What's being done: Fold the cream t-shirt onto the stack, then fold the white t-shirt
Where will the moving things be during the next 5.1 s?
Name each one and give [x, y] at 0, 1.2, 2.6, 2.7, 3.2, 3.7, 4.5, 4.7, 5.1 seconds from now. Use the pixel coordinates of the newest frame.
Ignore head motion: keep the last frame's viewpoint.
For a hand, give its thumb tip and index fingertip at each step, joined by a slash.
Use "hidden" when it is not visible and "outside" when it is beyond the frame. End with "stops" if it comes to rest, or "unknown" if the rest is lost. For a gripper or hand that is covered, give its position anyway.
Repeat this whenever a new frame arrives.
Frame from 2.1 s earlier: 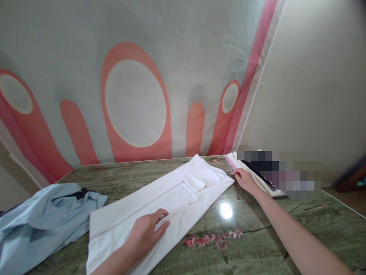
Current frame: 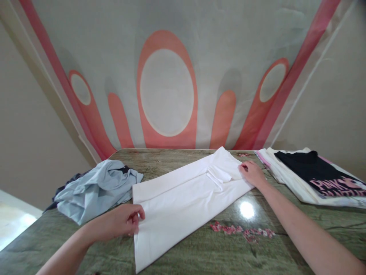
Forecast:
white t-shirt: [189, 197] [186, 198] [214, 188] [213, 187] [210, 184] [210, 183] [213, 183] stops
left hand: [140, 226]/[143, 223] [158, 190]/[153, 191] [196, 167]/[194, 159] [197, 168]/[194, 160] [197, 168]/[192, 160] [197, 169]/[190, 160] [195, 168]/[192, 162] [208, 169]/[207, 163] [225, 166]/[220, 161]
right hand: [240, 166]/[241, 167] [250, 169]/[251, 168] [199, 164]/[199, 157] [201, 165]/[201, 158] [191, 148]/[190, 148] [189, 150]/[189, 147] [225, 154]/[220, 152] [229, 159]/[225, 157] [226, 160]/[222, 161]

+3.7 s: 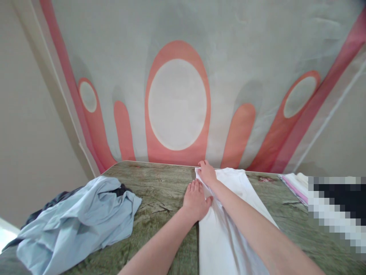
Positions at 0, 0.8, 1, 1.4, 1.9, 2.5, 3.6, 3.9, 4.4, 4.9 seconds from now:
left hand: [211, 196]/[201, 183] [209, 195]/[203, 185] [227, 200]/[224, 190] [249, 197]/[240, 187] [221, 178]/[221, 177] [193, 182]/[187, 187] [225, 171]/[224, 169] [223, 168]/[222, 165] [211, 178]/[213, 176] [211, 179]/[213, 178]
right hand: [199, 169]/[199, 165] [245, 177]/[238, 174] [251, 185]/[245, 182] [248, 187]/[241, 186] [248, 185]/[241, 185] [237, 218]/[229, 207] [247, 170]/[235, 161] [242, 169]/[232, 165] [239, 171]/[234, 168] [239, 168]/[235, 168]

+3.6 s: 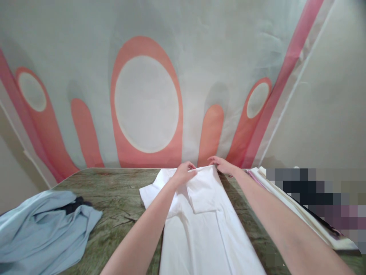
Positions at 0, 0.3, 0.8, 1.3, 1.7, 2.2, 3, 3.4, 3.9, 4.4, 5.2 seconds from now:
white t-shirt: [197, 215] [197, 216] [198, 216] [197, 216] [199, 216] [200, 215] [202, 223] [203, 226] [202, 224] [202, 219] [202, 230]
left hand: [196, 173]/[196, 170] [193, 170]/[193, 167] [184, 181]/[186, 178] [184, 181]/[186, 180] [183, 182]/[187, 180] [187, 177]/[182, 172] [191, 183]/[189, 175] [211, 210]/[215, 204] [207, 212]/[210, 206] [221, 202]/[217, 188] [207, 209]/[211, 202]
right hand: [218, 169]/[208, 161] [214, 169]/[206, 165] [212, 171]/[208, 168] [212, 168]/[208, 168] [204, 165]/[205, 166] [213, 175]/[208, 170] [216, 180]/[213, 178] [217, 182]/[212, 180] [218, 182]/[212, 180] [208, 172]/[205, 166] [220, 217]/[220, 219]

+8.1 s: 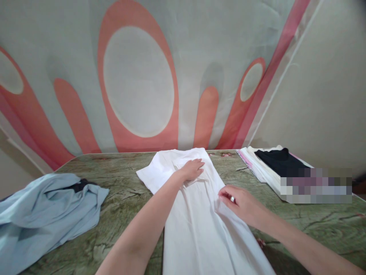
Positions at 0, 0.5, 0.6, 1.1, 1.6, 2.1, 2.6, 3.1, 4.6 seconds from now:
left hand: [203, 170]/[205, 165] [180, 165]/[178, 160] [179, 165]/[178, 162] [174, 160]/[176, 156] [193, 166]/[195, 163] [205, 179]/[205, 180] [199, 180]/[199, 182] [201, 182]/[202, 183] [220, 199]/[210, 179]
right hand: [222, 198]/[220, 200] [219, 200]/[209, 188] [221, 202]/[208, 190] [223, 203]/[207, 191] [222, 203]/[205, 194] [222, 203]/[206, 194] [228, 210]/[209, 201] [237, 229]/[219, 235] [202, 153]/[201, 146]

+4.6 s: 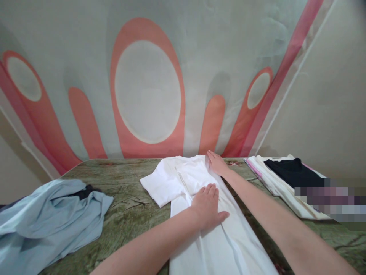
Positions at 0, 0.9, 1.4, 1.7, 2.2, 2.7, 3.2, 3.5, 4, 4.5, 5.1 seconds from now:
left hand: [230, 213]/[218, 190] [211, 191]/[209, 181] [210, 190]/[208, 190] [210, 189]/[209, 189] [209, 189]/[209, 189] [209, 188]/[207, 188] [207, 185]/[207, 185] [204, 184]/[205, 184] [203, 184]/[203, 185] [193, 181]/[197, 181] [189, 181]/[191, 183]
right hand: [209, 160]/[207, 153] [213, 174]/[211, 167] [216, 177]/[212, 175] [216, 176]/[212, 176] [216, 176]/[211, 175] [216, 175]/[212, 175] [213, 180]/[211, 181] [212, 183]/[211, 182] [211, 186]/[210, 182] stops

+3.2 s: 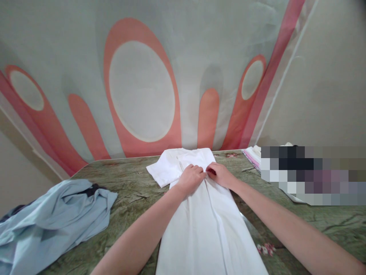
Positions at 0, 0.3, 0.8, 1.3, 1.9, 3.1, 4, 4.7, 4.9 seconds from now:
left hand: [203, 177]/[204, 177] [201, 176]/[201, 176] [200, 177]/[201, 178] [191, 174]/[195, 174] [186, 175]/[188, 177] [183, 153]/[180, 149] [189, 163]/[193, 159] [205, 183]/[197, 169] [205, 185]/[206, 175]
right hand: [210, 173]/[208, 174] [209, 175]/[208, 174] [208, 178]/[207, 174] [206, 178]/[206, 174] [208, 178]/[204, 175] [207, 180]/[201, 177] [207, 180]/[201, 177] [211, 179]/[205, 176] [211, 178]/[205, 177]

